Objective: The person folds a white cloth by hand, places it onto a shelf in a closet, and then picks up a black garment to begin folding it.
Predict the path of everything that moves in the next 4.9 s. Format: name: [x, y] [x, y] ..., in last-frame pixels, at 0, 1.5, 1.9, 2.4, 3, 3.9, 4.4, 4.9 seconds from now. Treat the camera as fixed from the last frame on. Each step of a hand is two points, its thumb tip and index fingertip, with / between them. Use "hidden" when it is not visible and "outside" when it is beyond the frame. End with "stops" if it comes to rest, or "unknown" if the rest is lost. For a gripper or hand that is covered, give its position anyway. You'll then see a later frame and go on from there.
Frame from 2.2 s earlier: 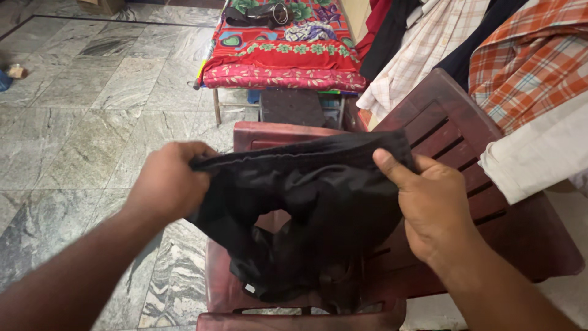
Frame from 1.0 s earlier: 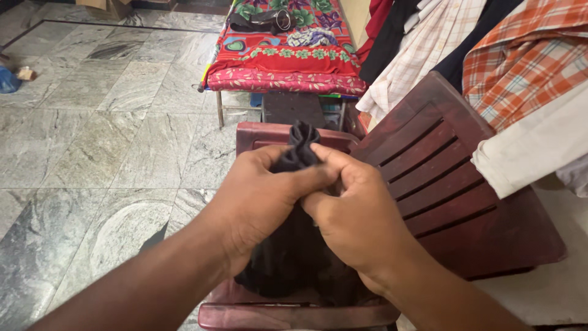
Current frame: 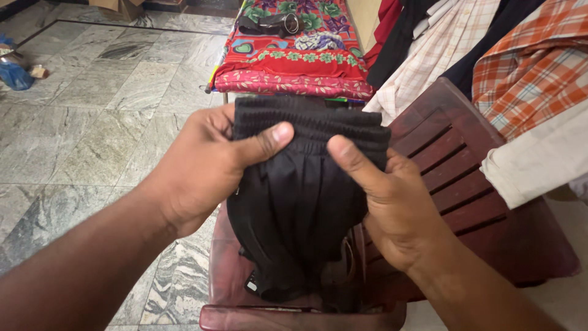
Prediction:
black garment with elastic waistband: [299, 188] [295, 184] [314, 174] [304, 180] [308, 178] [281, 193] [260, 178] [271, 192]
left hand: [285, 136]/[297, 135] [250, 169]/[259, 163] [287, 177]/[269, 137] [246, 218]/[249, 205] [195, 253]/[204, 249] [265, 138]/[283, 139] [220, 96]/[238, 98] [180, 115]/[199, 117]
right hand: [340, 145]/[321, 137] [333, 136]/[311, 143] [361, 100]/[337, 112] [380, 119]/[350, 121] [394, 110]/[363, 110] [352, 150]/[311, 158] [286, 214]/[286, 211] [351, 177]/[330, 175]

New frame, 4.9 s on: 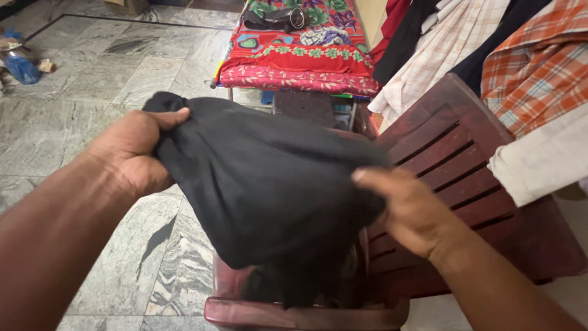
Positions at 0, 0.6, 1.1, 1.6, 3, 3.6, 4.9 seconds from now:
black garment with elastic waistband: [276, 188] [276, 179] [286, 139] [219, 200] [296, 190] [305, 208] [296, 174]
left hand: [186, 109]/[205, 112] [153, 113]/[168, 113] [145, 121]/[166, 116] [191, 152]/[206, 146] [272, 133]/[289, 143] [292, 130]/[304, 158] [256, 72]/[289, 100]
right hand: [357, 174]/[336, 172] [333, 193]/[327, 187] [354, 72]/[370, 106] [335, 236]/[346, 244] [347, 152]/[319, 153] [359, 160]/[366, 145] [338, 151]/[318, 153]

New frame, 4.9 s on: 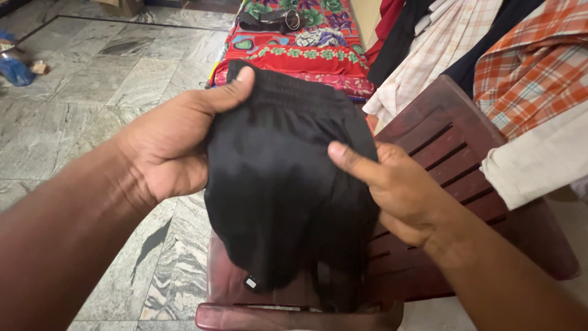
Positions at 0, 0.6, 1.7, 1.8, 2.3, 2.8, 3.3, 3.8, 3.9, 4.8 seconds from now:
black garment with elastic waistband: [289, 179] [298, 190] [309, 191] [308, 178] [333, 176] [330, 181] [317, 179] [347, 181] [352, 180] [371, 189]
left hand: [248, 75]/[282, 103] [277, 111]/[295, 122] [270, 167]/[282, 152] [242, 143]/[252, 139] [249, 186]/[244, 198] [300, 201]/[292, 177] [220, 147]/[234, 151] [286, 219]/[301, 202] [290, 222]/[293, 214] [280, 201]/[301, 177]
right hand: [333, 156]/[313, 157] [334, 174]/[317, 153] [355, 124]/[326, 135] [371, 118]/[336, 134] [392, 110]/[368, 108] [369, 113]/[346, 117] [401, 117]/[369, 123] [412, 107]/[384, 112] [413, 109]/[384, 116] [455, 130]/[427, 129]

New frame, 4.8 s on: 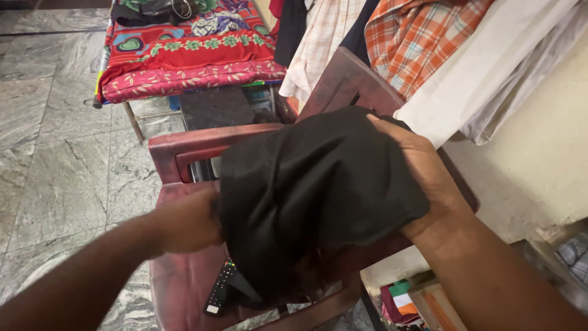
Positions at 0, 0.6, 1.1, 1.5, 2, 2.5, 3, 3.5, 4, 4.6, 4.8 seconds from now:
black garment with elastic waistband: [312, 193] [311, 192] [327, 202] [292, 193] [254, 210] [259, 242] [293, 248] [292, 221] [302, 213] [265, 221] [244, 230]
left hand: [226, 229]/[243, 194] [252, 236]/[263, 201] [284, 153]/[307, 163] [236, 125]/[260, 135] [206, 134]/[222, 148] [245, 158]/[255, 162] [258, 155]/[236, 116] [253, 162]/[270, 152] [284, 222]/[290, 152] [270, 186]/[273, 175] [280, 169]/[275, 170]
right hand: [372, 120]/[347, 125] [369, 125]/[342, 132] [384, 137]/[356, 140] [376, 139]/[353, 147] [323, 167]/[309, 163] [300, 200]/[319, 179] [285, 210]/[281, 208] [297, 170]/[292, 172] [302, 155]/[291, 165] [336, 147]/[346, 141] [271, 200]/[293, 155]

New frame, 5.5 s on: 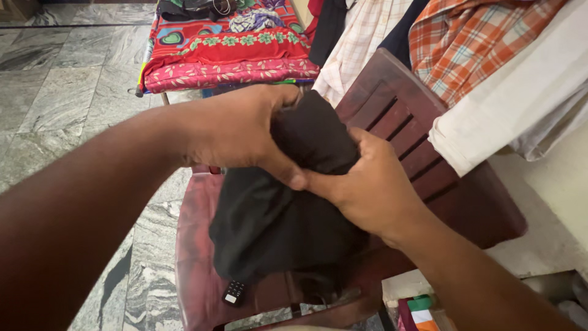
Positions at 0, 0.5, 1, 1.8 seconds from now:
black garment with elastic waistband: [285, 202] [308, 175] [292, 166] [348, 177]
left hand: [308, 187]/[328, 132] [281, 158]/[287, 111] [256, 138]/[242, 133] [326, 201]/[309, 135]
right hand: [295, 176]/[306, 150] [330, 141]/[329, 145] [332, 144]/[331, 149] [352, 141]/[354, 151]

